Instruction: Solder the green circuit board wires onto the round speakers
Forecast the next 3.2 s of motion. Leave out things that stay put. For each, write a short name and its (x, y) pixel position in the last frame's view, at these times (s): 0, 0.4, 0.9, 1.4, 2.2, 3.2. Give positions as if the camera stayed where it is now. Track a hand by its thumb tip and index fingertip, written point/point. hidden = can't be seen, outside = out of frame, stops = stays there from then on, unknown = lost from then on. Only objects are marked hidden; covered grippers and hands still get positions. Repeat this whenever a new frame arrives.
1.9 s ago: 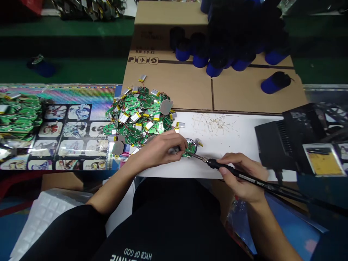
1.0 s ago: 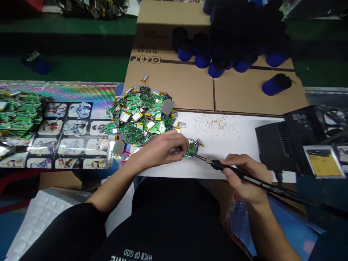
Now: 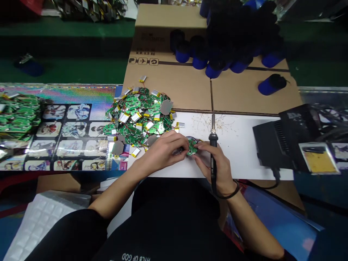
black soldering iron: (214, 154) (215, 152) (247, 165) (235, 185) (232, 182) (240, 185)
right hand: (195, 156)/(197, 147) (199, 153)/(198, 146) (251, 169)/(247, 150) (225, 179)/(226, 175) (223, 176)/(223, 172) (228, 176)/(230, 174)

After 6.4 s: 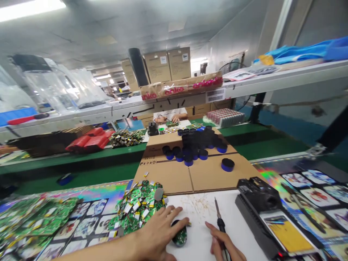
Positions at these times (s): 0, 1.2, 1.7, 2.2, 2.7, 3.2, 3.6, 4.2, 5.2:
black soldering iron: hidden hidden hidden (223, 232) (224, 237) (212, 217) (212, 210) (201, 211) (217, 213)
round blue and black speaker: (179, 233) (131, 160) (119, 173) stops
green circuit board with battery: (179, 236) hidden (119, 170) stops
round blue and black speaker: (166, 150) (166, 150) (160, 150) (191, 228) (190, 225) stops
green circuit board with battery: hidden hidden hidden hidden (154, 190) (180, 197) (190, 199) (184, 204) (199, 214)
left hand: outside/(188, 218) (140, 156)/(138, 151) (165, 150)/(164, 146) (190, 241)/(199, 219) (158, 194)/(157, 191) (174, 195)/(179, 201) (185, 198)/(188, 199) (181, 205)/(189, 202) (182, 218)/(192, 203)

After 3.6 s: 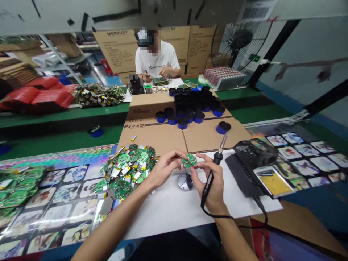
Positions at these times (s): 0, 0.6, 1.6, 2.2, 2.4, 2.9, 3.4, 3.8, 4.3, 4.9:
black soldering iron: (213, 170) (201, 171) (219, 172) (217, 177) (209, 179) (190, 183) (202, 184) (201, 180) (197, 178) (196, 175)
round blue and black speaker: (185, 181) (185, 181) (185, 181) (178, 175) (181, 176) (177, 178) stops
green circuit board with battery: (189, 161) (181, 166) (198, 174) (199, 174) (193, 176) (174, 183) (178, 181) (177, 181) stops
left hand: (185, 161)/(187, 161) (177, 166)/(186, 163) (179, 178)/(190, 164) (185, 184)/(185, 170) (180, 173)/(179, 174) (177, 175)/(174, 178) (177, 188)/(178, 190) (178, 186)/(178, 187) (177, 181)/(176, 183) (177, 179)/(177, 181)
right hand: (193, 170)/(200, 163) (191, 170)/(187, 164) (197, 182)/(205, 168) (199, 182)/(205, 170) (192, 184)/(195, 172) (176, 190)/(175, 180) (189, 185)/(188, 177) (186, 182)/(186, 175) (181, 184)/(186, 177) (181, 180)/(186, 175)

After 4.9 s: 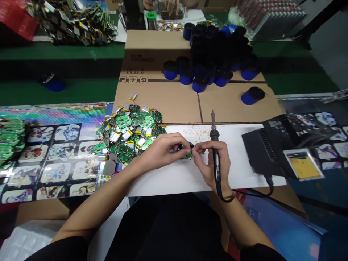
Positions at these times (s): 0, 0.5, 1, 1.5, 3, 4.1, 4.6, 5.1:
black soldering iron: (215, 150) (221, 154) (206, 162) (254, 157) (228, 166) (251, 169) (209, 163) (210, 160)
left hand: (190, 151)/(189, 153) (184, 152)/(184, 155) (182, 155)/(182, 158) (180, 154)/(182, 158) (180, 154)/(182, 159) (181, 153)/(182, 158) (182, 154)/(182, 159) (185, 157)/(187, 158)
right hand: (193, 152)/(203, 149) (199, 160)/(205, 151) (189, 166)/(189, 161) (243, 151)/(247, 146) (215, 163)/(216, 160) (241, 160)/(243, 159) (188, 167)/(192, 158) (192, 162)/(193, 154)

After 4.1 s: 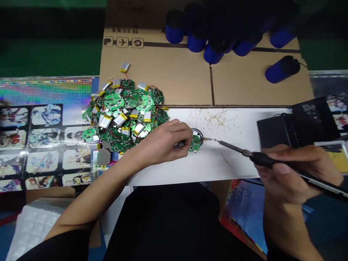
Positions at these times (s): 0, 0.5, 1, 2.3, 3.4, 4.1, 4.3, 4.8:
black soldering iron: (283, 168) (222, 155) (223, 151) (274, 195) (240, 187) (239, 187) (240, 187) (242, 176)
round blue and black speaker: (195, 138) (196, 139) (196, 139) (201, 142) stops
green circuit board with battery: (195, 144) (195, 145) (198, 144) (203, 146) stops
left hand: (187, 143)/(188, 149) (189, 144)/(188, 149) (192, 148)/(194, 148) (192, 143)/(189, 147) stops
right hand: (270, 155)/(271, 154) (195, 158)/(202, 149) (200, 152)/(202, 144) (258, 186)/(265, 179) (223, 176)/(227, 174) stops

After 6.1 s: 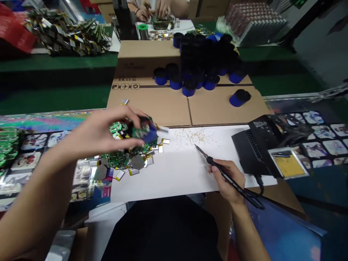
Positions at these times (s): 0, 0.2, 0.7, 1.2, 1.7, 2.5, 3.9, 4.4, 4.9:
black soldering iron: (220, 170) (221, 170) (208, 170) (178, 152) (192, 153) (220, 153) (217, 162) (198, 162) (201, 157)
round blue and black speaker: (146, 131) (96, 76) (84, 91) (52, 90) stops
green circuit board with battery: (141, 131) (88, 71) (81, 86) (48, 85) stops
round blue and black speaker: (160, 76) (160, 76) (160, 76) (159, 76) (157, 90) (175, 163) (177, 152) stops
green circuit board with battery: hidden hidden hidden hidden (149, 149) (180, 150) (195, 156) (180, 158) (179, 156)
left hand: (145, 139)/(138, 129) (105, 83)/(87, 78) (98, 88)/(88, 87) (155, 94)/(157, 77) (157, 102)/(150, 94) (183, 140)/(182, 137) (181, 164)/(179, 143) (181, 150)/(179, 150) (180, 150)/(177, 152)
right hand: (212, 166)/(213, 162) (211, 167)/(213, 161) (197, 167)/(195, 156) (172, 153)/(165, 150) (182, 150)/(179, 150) (196, 150)/(199, 149) (192, 165)/(204, 154) (180, 163)/(184, 153) (183, 160)/(187, 151)

